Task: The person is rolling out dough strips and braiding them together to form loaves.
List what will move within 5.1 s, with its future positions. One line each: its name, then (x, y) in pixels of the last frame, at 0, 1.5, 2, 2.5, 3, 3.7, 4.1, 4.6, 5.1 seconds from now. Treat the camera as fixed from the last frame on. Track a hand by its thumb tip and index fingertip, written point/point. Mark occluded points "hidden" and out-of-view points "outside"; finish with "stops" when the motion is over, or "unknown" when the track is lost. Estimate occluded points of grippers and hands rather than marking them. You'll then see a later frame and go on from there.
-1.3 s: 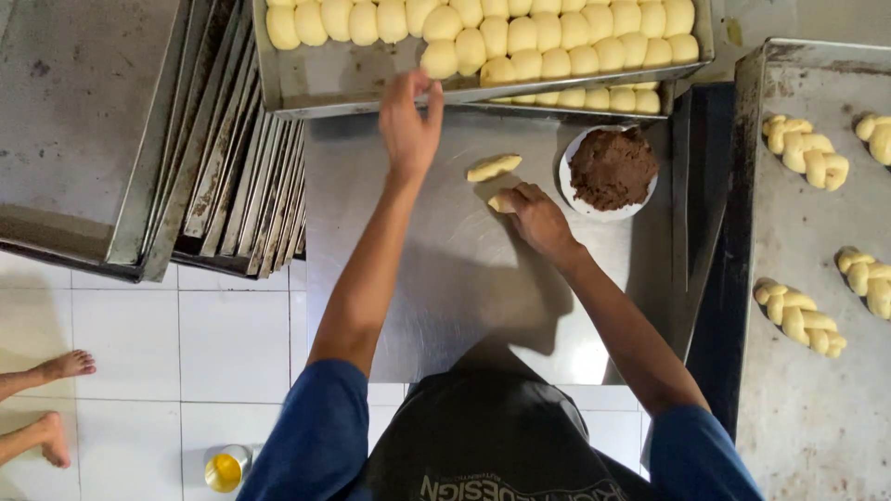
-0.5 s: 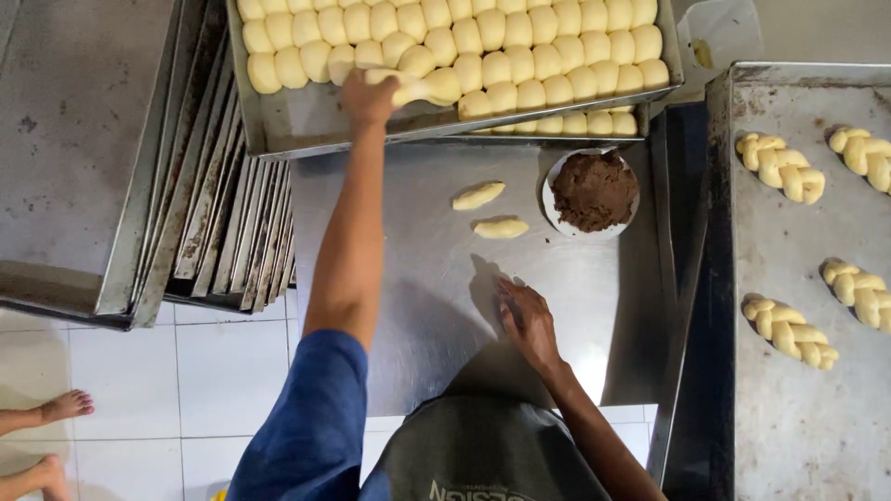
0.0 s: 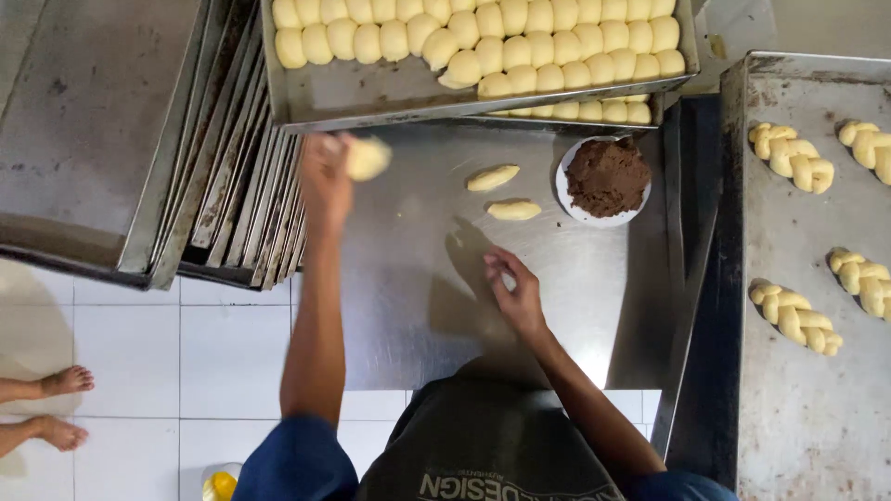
yellow dough piece: (366, 159) (484, 256) (487, 252) (486, 250) (485, 257) (482, 277) (485, 289) (484, 295) (511, 267)
left hand: (346, 140)/(341, 149) (495, 294)/(487, 254) (449, 280)/(436, 249) (479, 291)/(478, 256) (480, 255)/(476, 240) (472, 309)/(476, 288) (472, 313)/(465, 296) (475, 307)/(475, 289) (495, 268)/(504, 264)
right hand: (488, 273)/(491, 248) (585, 218)/(586, 202) (549, 234)/(547, 220) (495, 280)/(487, 257) (489, 260)/(489, 244) (492, 298)/(486, 285) (501, 312)/(494, 302) (486, 268)/(474, 240) (555, 214)/(559, 204)

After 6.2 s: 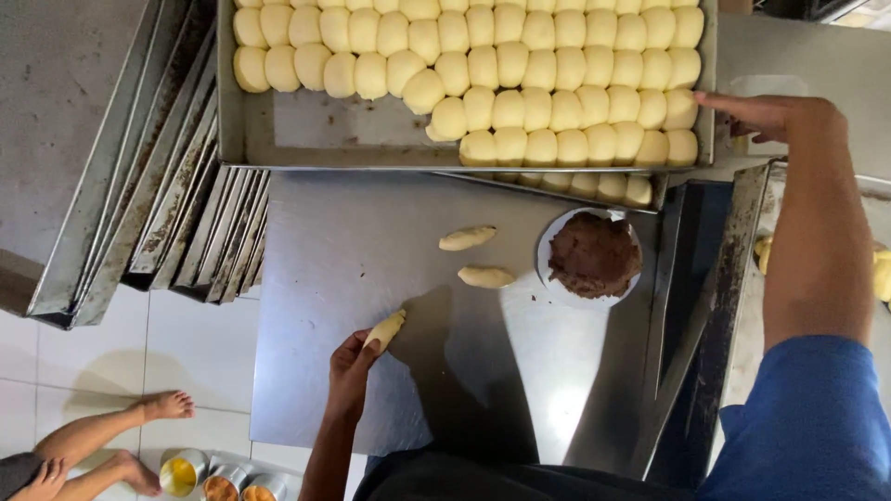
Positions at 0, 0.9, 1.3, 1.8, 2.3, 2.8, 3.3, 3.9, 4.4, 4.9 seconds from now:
yellow dough piece: (384, 331) (362, 373) (436, 369) (434, 395) (465, 448) (420, 382) (444, 387) (447, 415) (448, 374) (448, 432)
left hand: (375, 341)/(381, 335) (357, 364)/(363, 347) (434, 364)/(436, 342) (399, 374)/(380, 348) (369, 394)/(351, 369) (391, 368)/(371, 339) (413, 364)/(420, 353) (452, 431)/(449, 386) (445, 327)/(419, 288) (434, 425)/(414, 389)
right hand: (693, 108)/(726, 96) (440, 424)/(438, 380) (416, 415)/(414, 387) (438, 345)/(446, 314) (442, 466)/(451, 425) (416, 318)/(424, 281) (488, 381)/(481, 368) (450, 406)/(453, 378) (471, 335)/(503, 300) (476, 412)/(493, 380)

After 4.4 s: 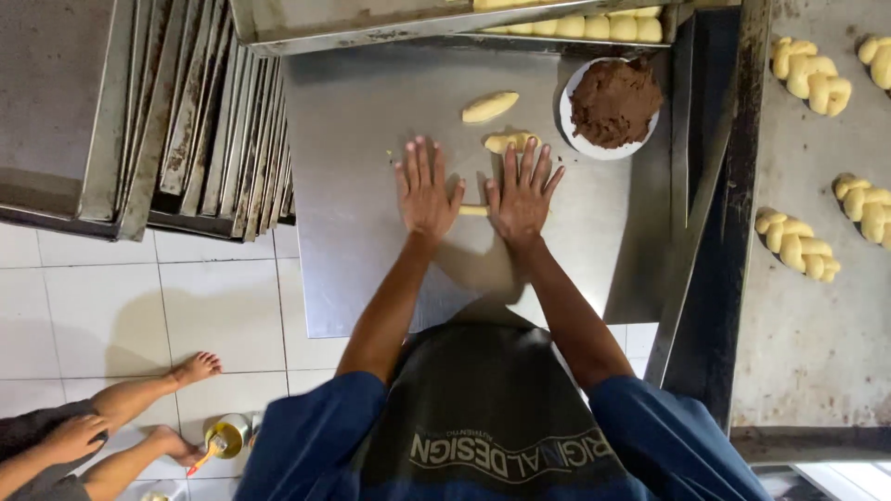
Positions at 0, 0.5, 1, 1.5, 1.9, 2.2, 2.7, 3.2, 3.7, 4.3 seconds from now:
yellow dough piece: (473, 210) (480, 262) (488, 262) (432, 157) (414, 144) stops
yellow dough piece: (511, 142) (511, 142) (511, 142) (511, 142) (505, 149) (516, 162) (491, 212) (512, 273) (481, 206) (463, 209)
left hand: (463, 184)/(436, 147) (464, 277)/(442, 240) (453, 275)/(434, 237) (395, 163)/(397, 149) (445, 188)/(445, 155) (497, 157)/(510, 132) (455, 232)/(440, 192) (417, 239)/(396, 208) (463, 209)/(441, 174) (428, 222)/(439, 201)
right hand: (489, 180)/(514, 146) (501, 261)/(513, 225) (533, 275)/(545, 250) (483, 168)/(475, 147) (522, 163)/(521, 125) (523, 174)/(524, 152) (496, 183)/(515, 138) (487, 322)/(492, 272) (479, 134)/(493, 101) (501, 215)/(487, 199)

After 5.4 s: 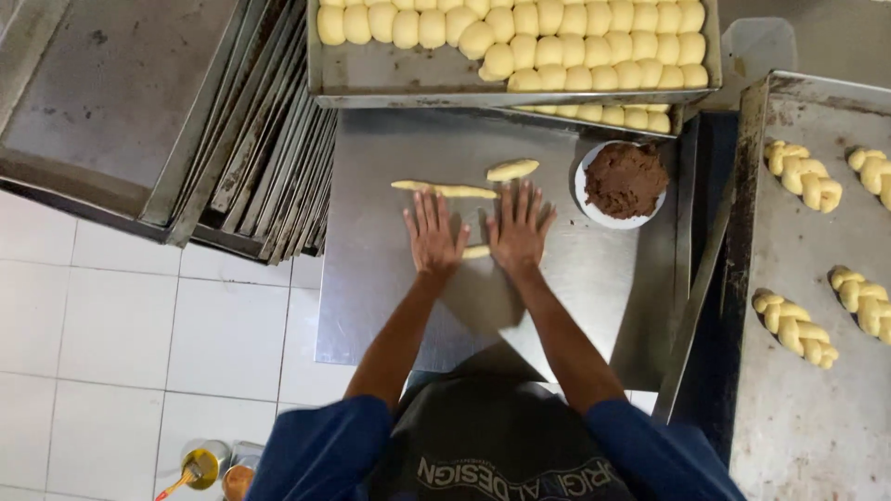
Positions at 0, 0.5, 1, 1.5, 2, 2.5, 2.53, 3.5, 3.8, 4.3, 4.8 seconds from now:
yellow dough piece: (476, 252) (482, 289) (487, 282) (466, 241) (439, 198) stops
yellow dough piece: (512, 170) (512, 170) (512, 170) (512, 170) (503, 165) (508, 231) (507, 235) (516, 316) (507, 264) (500, 243) (491, 269)
left hand: (466, 224)/(437, 193) (464, 310)/(445, 271) (451, 304)/(438, 268) (426, 246)/(428, 234) (407, 212)/(401, 187) (501, 244)/(505, 210) (499, 247)/(506, 216) (429, 274)/(413, 244) (463, 266)/(448, 236) (481, 255)/(484, 229) (504, 242)/(476, 210)
right hand: (487, 219)/(510, 188) (497, 291)/(509, 257) (518, 296)/(542, 264) (518, 257)/(514, 243) (527, 176)/(520, 142) (521, 242)/(516, 221) (521, 246)/(515, 225) (483, 356)/(488, 311) (473, 228)/(491, 190) (523, 261)/(518, 239) (480, 239)/(493, 206)

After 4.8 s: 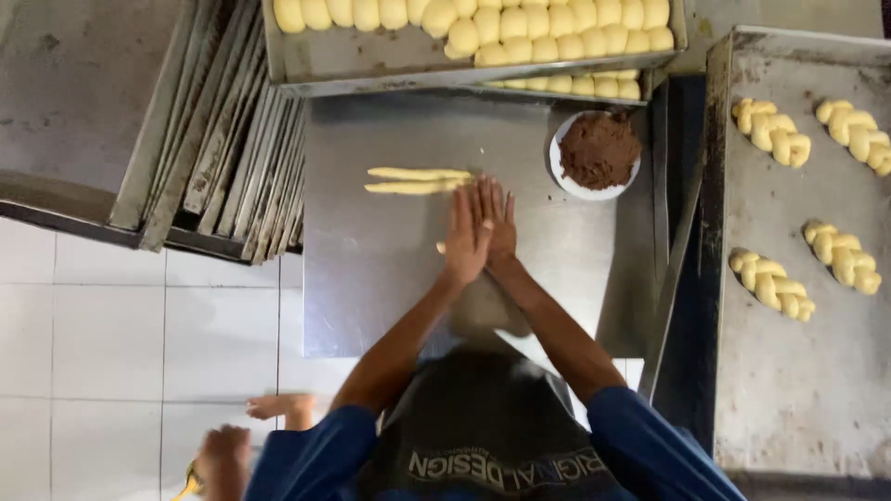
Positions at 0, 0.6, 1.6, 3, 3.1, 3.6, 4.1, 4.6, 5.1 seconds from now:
yellow dough piece: (419, 174) (419, 174) (419, 174) (399, 157) (387, 156) (479, 216) (485, 246) (493, 241) (493, 241)
yellow dough piece: (416, 188) (416, 188) (416, 188) (416, 188) (416, 188) (416, 188) (416, 188) (416, 188) (418, 169)
yellow dough piece: (476, 248) (476, 256) (478, 262) (439, 235) stops
left hand: (488, 220)/(459, 189) (474, 245)/(444, 211) (436, 282)/(416, 246) (395, 249)/(368, 224) (402, 205)/(350, 177) (492, 268)/(495, 265) (503, 276)/(516, 280) (515, 305)/(525, 311) (402, 187)/(398, 167)
right hand: (465, 219)/(476, 184) (476, 228)/(502, 192) (520, 272)/(546, 240) (440, 149)/(444, 146) (430, 152)/(430, 147) (497, 166)/(492, 164) (476, 193)/(476, 191) (474, 186)/(495, 150) (454, 167)/(450, 162)

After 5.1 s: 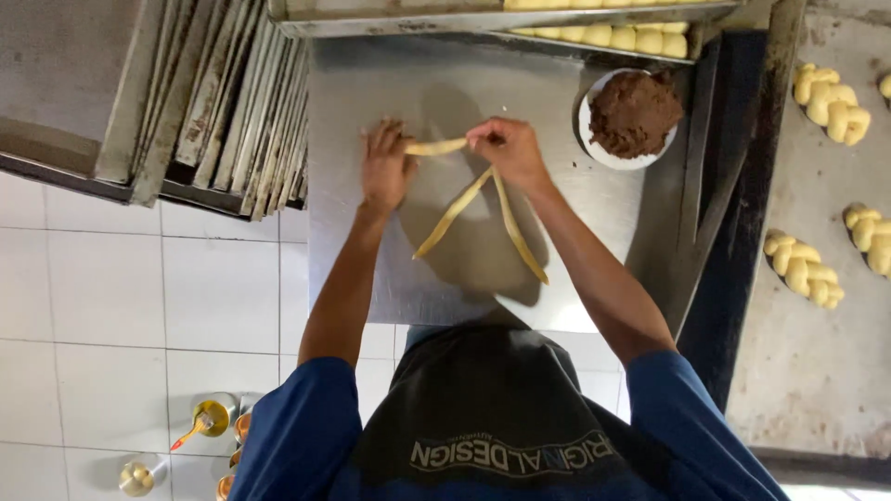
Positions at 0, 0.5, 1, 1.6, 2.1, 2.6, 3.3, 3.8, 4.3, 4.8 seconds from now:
yellow dough piece: (512, 228) (512, 228) (512, 228) (528, 239) (497, 226) (480, 209) (455, 210) (464, 231) (465, 230) (487, 248)
yellow dough piece: (436, 146) (487, 218) (489, 229) (492, 256) (492, 256) (488, 234) (519, 233) (522, 232) (489, 243) (481, 251)
yellow dough piece: (451, 213) (451, 213) (451, 213) (467, 217) (475, 178) (477, 191) (495, 232) (497, 232) (510, 248) (514, 251)
left hand: (414, 160)/(411, 138) (475, 255)/(468, 249) (485, 273)/(472, 267) (447, 257)/(442, 248) (465, 175)/(456, 170) (468, 192)/(458, 188) (443, 236)/(419, 205) (517, 271)/(515, 254) (446, 246)/(438, 240) (486, 281)/(486, 258)
right hand: (474, 142)/(470, 137) (507, 165)/(505, 162) (494, 168)/(534, 122) (543, 285)/(556, 265) (487, 238)/(496, 224) (477, 268)/(486, 267) (485, 250)/(489, 231) (534, 254)/(545, 248) (461, 282)/(462, 264) (527, 265)/(535, 258)

